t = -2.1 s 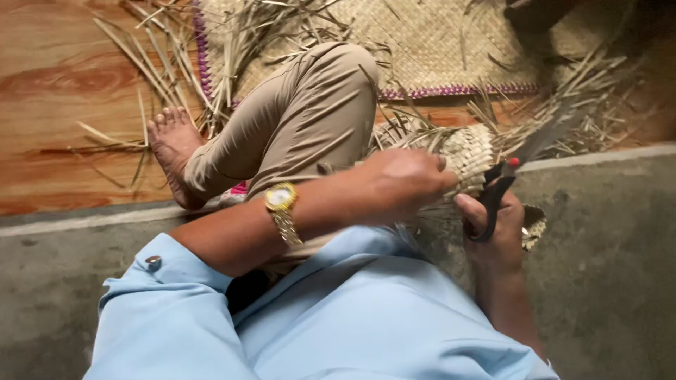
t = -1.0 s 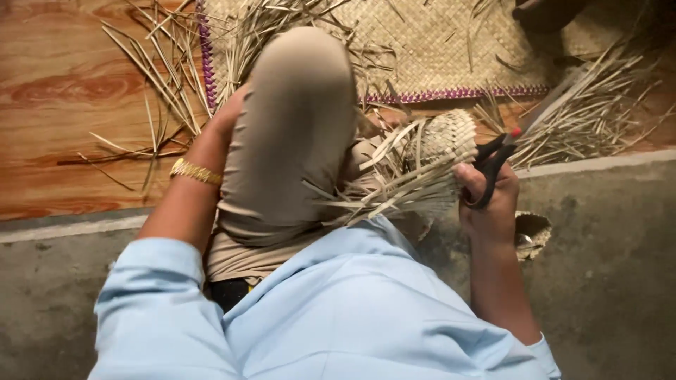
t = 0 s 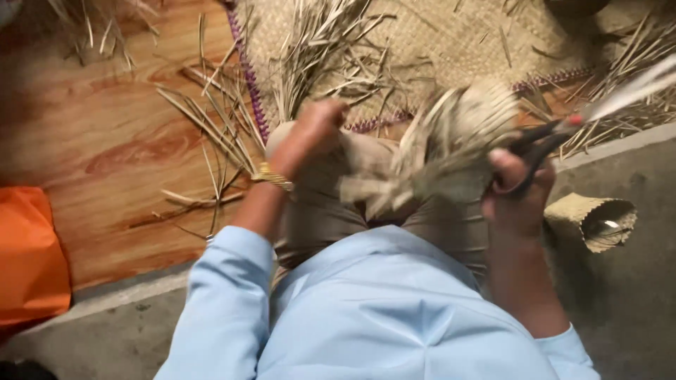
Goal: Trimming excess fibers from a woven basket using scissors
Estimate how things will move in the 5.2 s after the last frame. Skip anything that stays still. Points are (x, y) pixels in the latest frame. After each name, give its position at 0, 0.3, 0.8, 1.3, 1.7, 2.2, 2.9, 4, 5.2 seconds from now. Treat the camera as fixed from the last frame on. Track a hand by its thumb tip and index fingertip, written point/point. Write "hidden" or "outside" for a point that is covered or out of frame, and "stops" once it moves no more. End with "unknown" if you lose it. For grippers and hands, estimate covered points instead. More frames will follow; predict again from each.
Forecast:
black-handled scissors: (568, 126) (473, 163) (437, 174) (424, 169) (437, 220) (432, 218) (413, 196) (399, 185) (421, 150)
woven basket with loose fibers: (465, 132) (412, 179) (395, 172) (395, 165) (396, 158) (392, 155) (387, 152) (376, 150) (393, 156)
left hand: (331, 124)/(343, 121) (316, 151)/(344, 152) (384, 180)/(383, 172) (393, 183)/(388, 181) (395, 168)/(390, 172) (387, 170)/(378, 174) (381, 174)/(389, 175) (373, 170)/(374, 167) (389, 168)/(388, 168)
right hand: (497, 154)/(511, 139) (427, 194)/(443, 193) (395, 193)/(409, 196) (390, 199)/(404, 200) (453, 248)/(432, 250) (452, 245)/(436, 252) (429, 214)/(417, 226) (411, 198)/(406, 219) (400, 178)/(415, 170)

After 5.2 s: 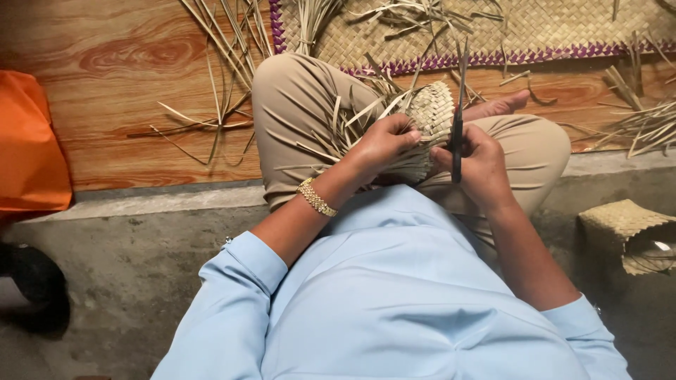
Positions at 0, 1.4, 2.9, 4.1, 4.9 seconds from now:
black-handled scissors: (458, 118) (438, 165) (458, 115) (446, 172) (436, 153)
woven basket with loose fibers: (425, 125) (411, 117) (419, 118) (415, 111) (416, 113)
left hand: (419, 137)/(417, 138) (410, 139)/(414, 136) (415, 142)/(410, 140) (414, 134)/(413, 138) (408, 129)/(405, 132)
right hand: (431, 150)/(449, 142) (455, 184)/(438, 200) (421, 143)/(444, 137) (459, 202)/(451, 210) (436, 182)/(444, 189)

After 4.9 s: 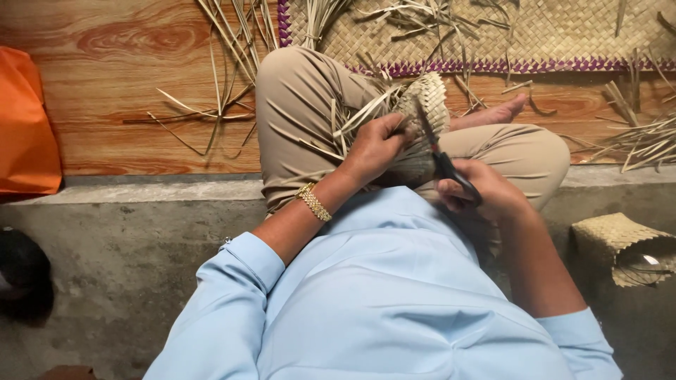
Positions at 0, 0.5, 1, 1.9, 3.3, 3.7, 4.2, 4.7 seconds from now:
black-handled scissors: (438, 155) (455, 109) (462, 121) (449, 170) (457, 110) (455, 139) (456, 178) (444, 158)
woven basket with loose fibers: (420, 114) (418, 112) (422, 110) (426, 103) (425, 103) (419, 104) (421, 102) (427, 99)
left hand: (411, 130)/(409, 132) (405, 142)/(408, 141) (419, 126)/(415, 125) (425, 135)/(424, 130) (424, 134)/(424, 127) (419, 128)/(417, 125) (419, 129)/(418, 130) (423, 134)/(422, 130)
right hand: (436, 185)/(444, 192) (412, 143)/(437, 134) (434, 152)/(452, 144) (465, 197)/(451, 208) (424, 142)/(444, 134) (435, 170)/(443, 168) (470, 207)/(462, 211) (458, 186)/(447, 192)

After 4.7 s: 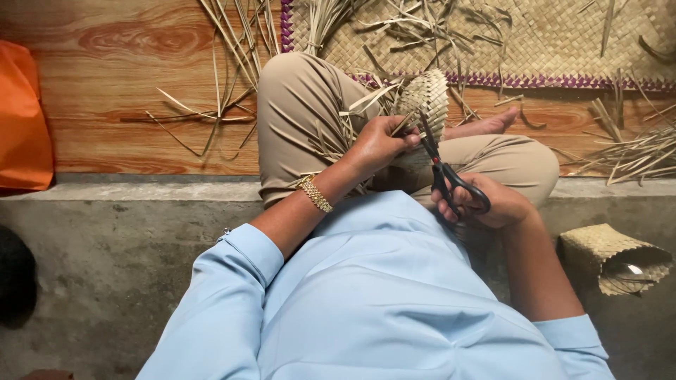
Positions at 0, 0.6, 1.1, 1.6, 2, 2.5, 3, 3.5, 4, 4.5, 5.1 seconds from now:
black-handled scissors: (439, 165) (483, 127) (451, 120) (457, 184) (448, 177) (429, 157) (464, 121) (460, 116) (451, 128) (451, 146) (444, 184)
woven basket with loose fibers: (424, 108) (426, 111) (419, 103) (411, 105) (417, 106) (410, 102) (424, 107) (424, 125) (422, 122) (416, 109) (414, 107)
left hand: (419, 141)/(419, 137) (413, 131)/(407, 132) (425, 139)/(423, 138) (409, 130)/(407, 134) (416, 137)/(414, 135) (410, 136)/(410, 138) (408, 132)/(403, 134) (424, 131)/(422, 134) (412, 140)/(413, 140) (407, 138)/(407, 133) (414, 135)/(412, 129)
right hand: (452, 192)/(442, 198) (440, 153)/(464, 137) (419, 144)/(440, 139) (477, 216)/(454, 217) (462, 205)/(453, 210) (439, 178)/(438, 191) (429, 154)/(450, 134) (420, 152)/(441, 149) (417, 154)/(437, 153) (430, 172)/(437, 175) (452, 212)/(443, 218)

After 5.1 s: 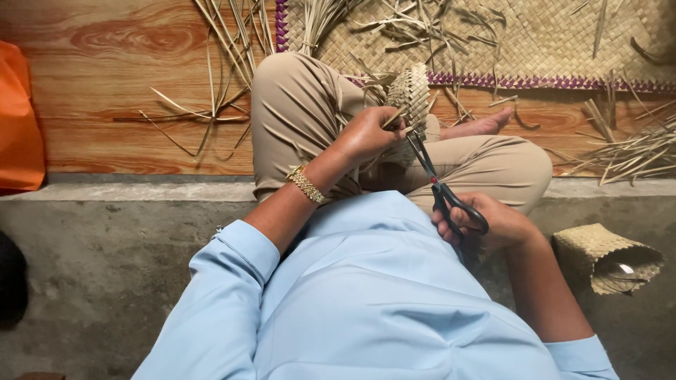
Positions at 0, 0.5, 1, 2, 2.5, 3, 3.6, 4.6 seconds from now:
black-handled scissors: (437, 185) (433, 169) (421, 154) (429, 120) (437, 187) (428, 171) (415, 155) (444, 116)
woven basket with loose fibers: (408, 108) (410, 105) (407, 103) (409, 103) (402, 105) (406, 103) (400, 103) (419, 123)
left hand: (407, 136)/(406, 130) (410, 138)/(410, 131) (406, 138)/(407, 133) (409, 136)/(399, 140) (405, 132)/(399, 140) (406, 139)/(401, 144) (398, 135)/(397, 140) (413, 137)/(412, 131)
right hand: (445, 213)/(437, 219) (444, 192)/(434, 202) (434, 175)/(421, 187) (406, 149)/(421, 144) (447, 218)/(440, 219) (440, 195)/(428, 202) (427, 176)/(416, 188) (412, 150)/(425, 154)

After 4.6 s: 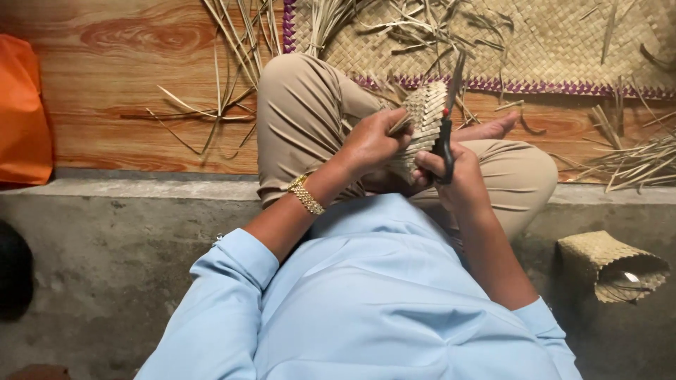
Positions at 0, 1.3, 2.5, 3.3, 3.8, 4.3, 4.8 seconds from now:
black-handled scissors: (446, 118) (447, 177) (467, 134) (466, 126) (464, 151) (444, 191) (429, 172)
left hand: (414, 139)/(414, 133) (424, 145)/(421, 142) (428, 144)/(417, 141) (400, 151)/(410, 148) (401, 140)/(408, 140) (411, 141)/(400, 139) (412, 143)/(401, 142)
right hand: (414, 152)/(426, 155) (477, 194)/(442, 216) (424, 168)/(446, 158) (416, 150)/(443, 139) (452, 182)/(446, 185) (466, 213)/(446, 227) (448, 188)/(428, 209)

